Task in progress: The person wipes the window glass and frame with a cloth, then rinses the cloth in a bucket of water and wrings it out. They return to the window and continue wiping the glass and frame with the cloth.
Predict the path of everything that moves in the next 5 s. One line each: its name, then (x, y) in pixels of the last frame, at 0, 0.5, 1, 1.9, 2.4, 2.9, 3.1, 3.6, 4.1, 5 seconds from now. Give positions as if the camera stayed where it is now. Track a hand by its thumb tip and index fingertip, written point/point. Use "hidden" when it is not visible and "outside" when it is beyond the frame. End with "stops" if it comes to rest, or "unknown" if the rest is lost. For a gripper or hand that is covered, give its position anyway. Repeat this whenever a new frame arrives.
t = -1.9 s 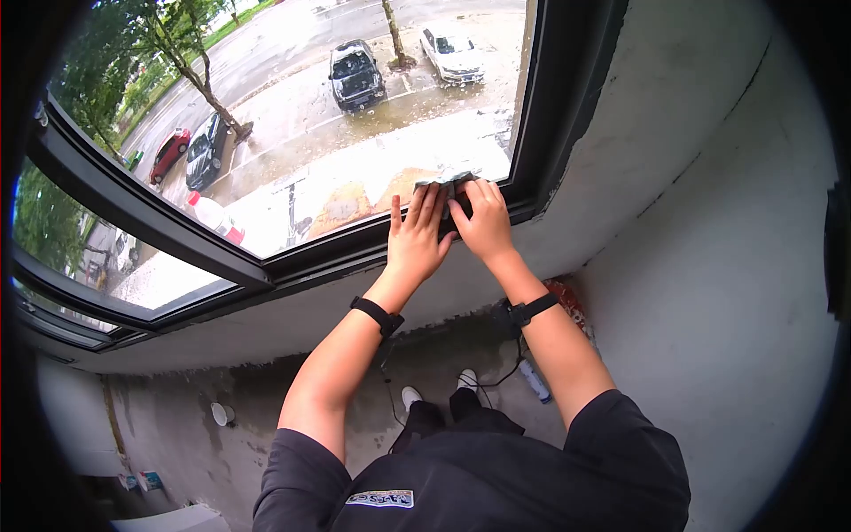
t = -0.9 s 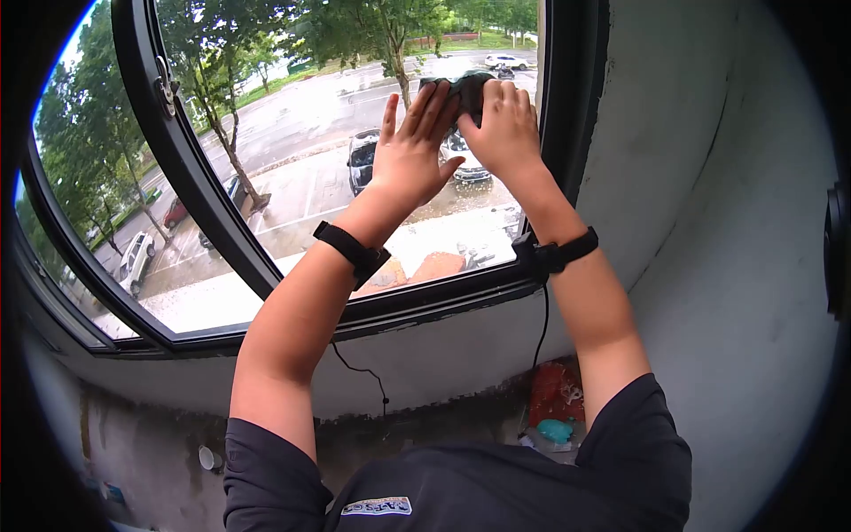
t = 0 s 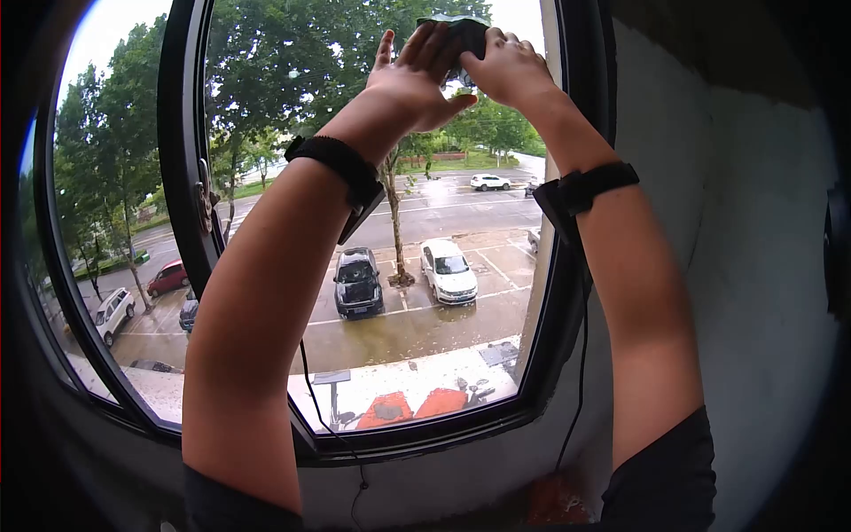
dark green-gray cloth: (456, 35) (456, 39) (474, 51) (532, 103) (531, 190) (522, 291) (517, 324) (504, 388) (506, 354) (453, 143)
left hand: (472, 99)/(456, 35) (462, 58)/(456, 8) (492, 64)/(476, 7) (530, 161)/(532, 104) (528, 256)/(536, 199) (513, 343)/(520, 298) (505, 370)/(516, 331) (489, 426)/(499, 394) (486, 399)/(497, 361) (448, 204)/(458, 143)
right hand: (463, 55)/(494, 33) (474, 19)/(487, 16) (480, 30)/(494, 32) (535, 138)/(545, 115) (537, 224)/(551, 205) (526, 310)/(533, 306) (520, 341)/(527, 338) (505, 399)/(511, 394) (503, 369)/(514, 360) (455, 170)/(484, 141)

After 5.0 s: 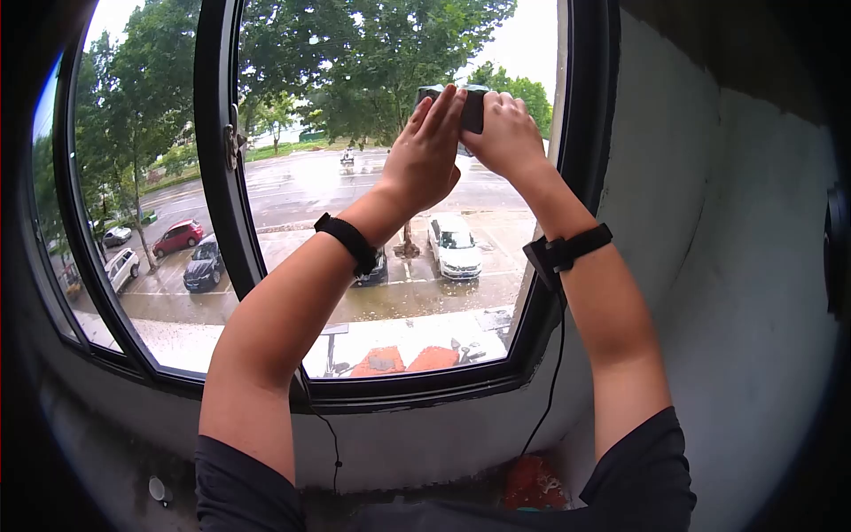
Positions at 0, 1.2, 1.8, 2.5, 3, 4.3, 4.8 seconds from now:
dark green-gray cloth: (460, 105) outside outside outside outside (500, 48) (475, 182)
left hand: (451, 158)/(463, 104) (416, 19)/outside (332, 6)/outside (342, 3)/outside (487, 7)/outside (495, 101)/(502, 46) (459, 232)/(473, 185)
right hand: (460, 130)/(489, 107) outside outside outside outside (485, 87)/(517, 45) (457, 224)/(489, 186)

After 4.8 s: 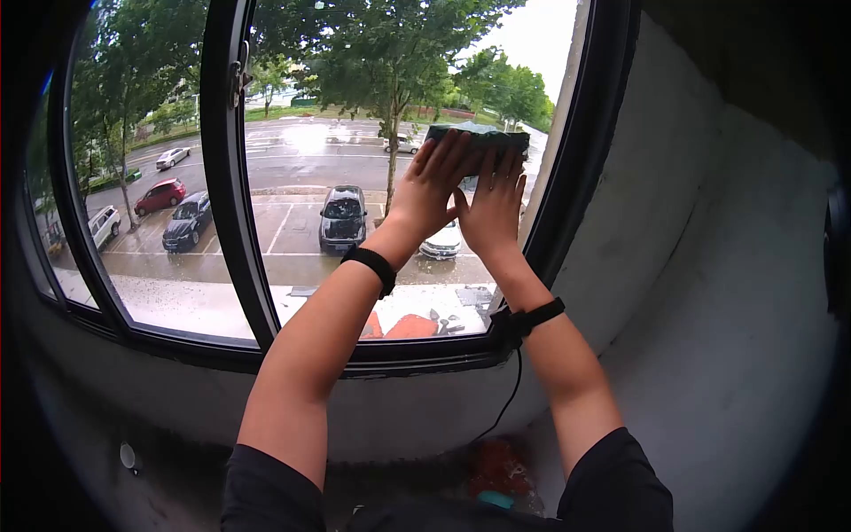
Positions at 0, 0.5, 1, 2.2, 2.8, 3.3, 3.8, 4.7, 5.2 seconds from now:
dark green-gray cloth: (479, 148) (436, 278) (402, 334) (431, 71) outside outside outside (353, 166) (334, 289)
left hand: (457, 196)/(477, 149) (421, 314)/(430, 284) (393, 364)/(393, 334) (417, 133)/(426, 80) outside outside outside (352, 223)/(351, 172) (340, 326)/(330, 291)
right hand: (455, 188)/(493, 153) (420, 312)/(443, 277) (393, 363)/(410, 333) (409, 115)/(450, 73) outside outside outside (339, 216)/(367, 162) (332, 328)/(344, 286)

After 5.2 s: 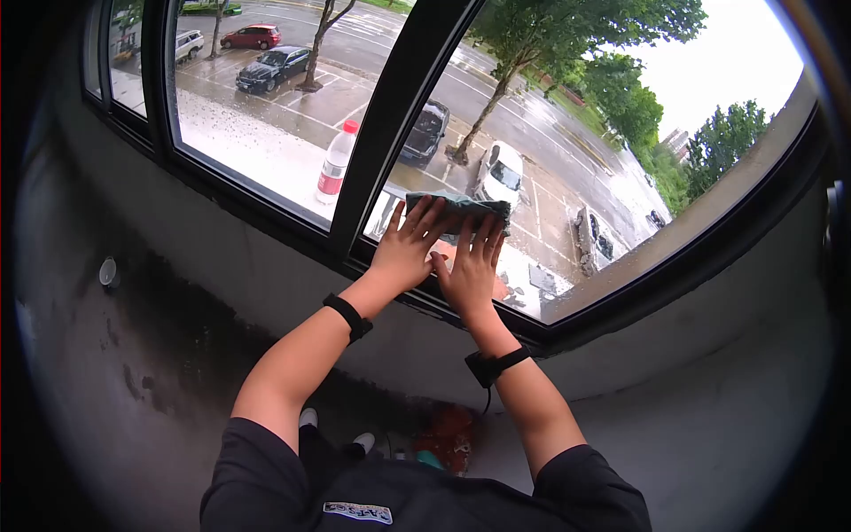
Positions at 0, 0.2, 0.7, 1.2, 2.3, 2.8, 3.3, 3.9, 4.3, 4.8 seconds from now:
dark green-gray cloth: (457, 213) (439, 226) (413, 249) (438, 188) outside outside outside (602, 88) (515, 199) (476, 265)
left hand: (438, 252)/(453, 213) (424, 266)/(432, 229) (403, 285)/(409, 251) (437, 233)/(441, 189) outside outside outside (559, 140)/(597, 96) (499, 252)/(511, 205) (466, 301)/(477, 268)
right hand: (433, 252)/(471, 217) (418, 268)/(452, 233) (400, 293)/(423, 262) (427, 240)/(454, 203) outside outside outside (576, 145)/(616, 115) (499, 253)/(530, 216) (457, 300)/(489, 273)

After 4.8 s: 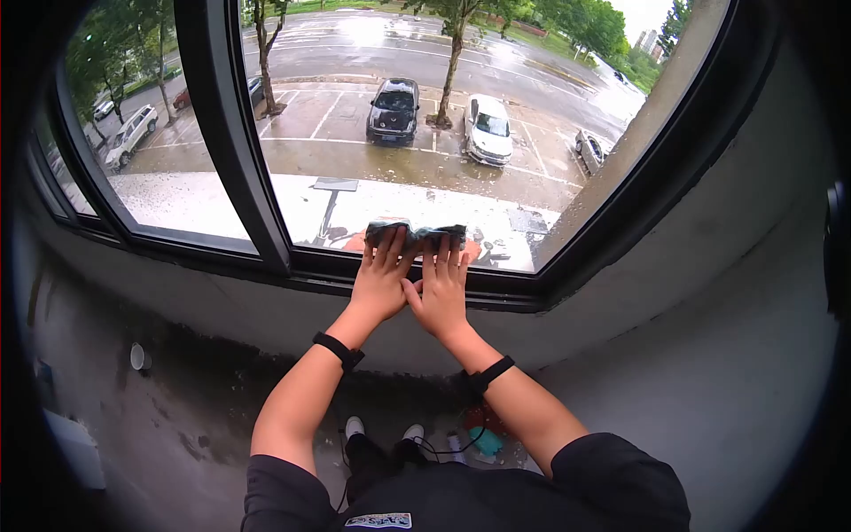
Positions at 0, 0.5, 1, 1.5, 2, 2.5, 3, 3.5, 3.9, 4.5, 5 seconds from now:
dark green-gray cloth: (415, 237) (414, 245) (523, 89) outside hidden hidden hidden outside (650, 95) (523, 260) (494, 245)
left hand: (420, 279)/(416, 240) (412, 290)/(412, 253) (498, 165)/(529, 107) outside unknown
right hand: (404, 283)/(430, 241) (397, 286)/(426, 252) (487, 152)/(539, 109) outside unknown

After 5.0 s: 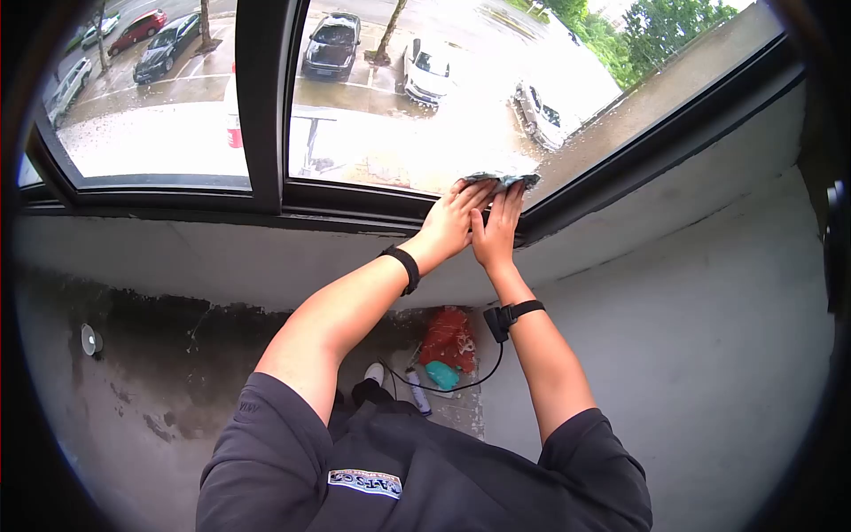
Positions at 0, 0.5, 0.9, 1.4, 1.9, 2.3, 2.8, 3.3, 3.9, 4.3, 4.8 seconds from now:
dark green-gray cloth: (500, 184) (481, 63) outside hidden hidden hidden hidden outside (339, 161) (483, 181) (507, 183)
left hand: (476, 227)/(491, 188) (441, 139)/(479, 82) outside unknown
right hand: (470, 210)/(504, 184) (456, 113)/(494, 71) outside unknown

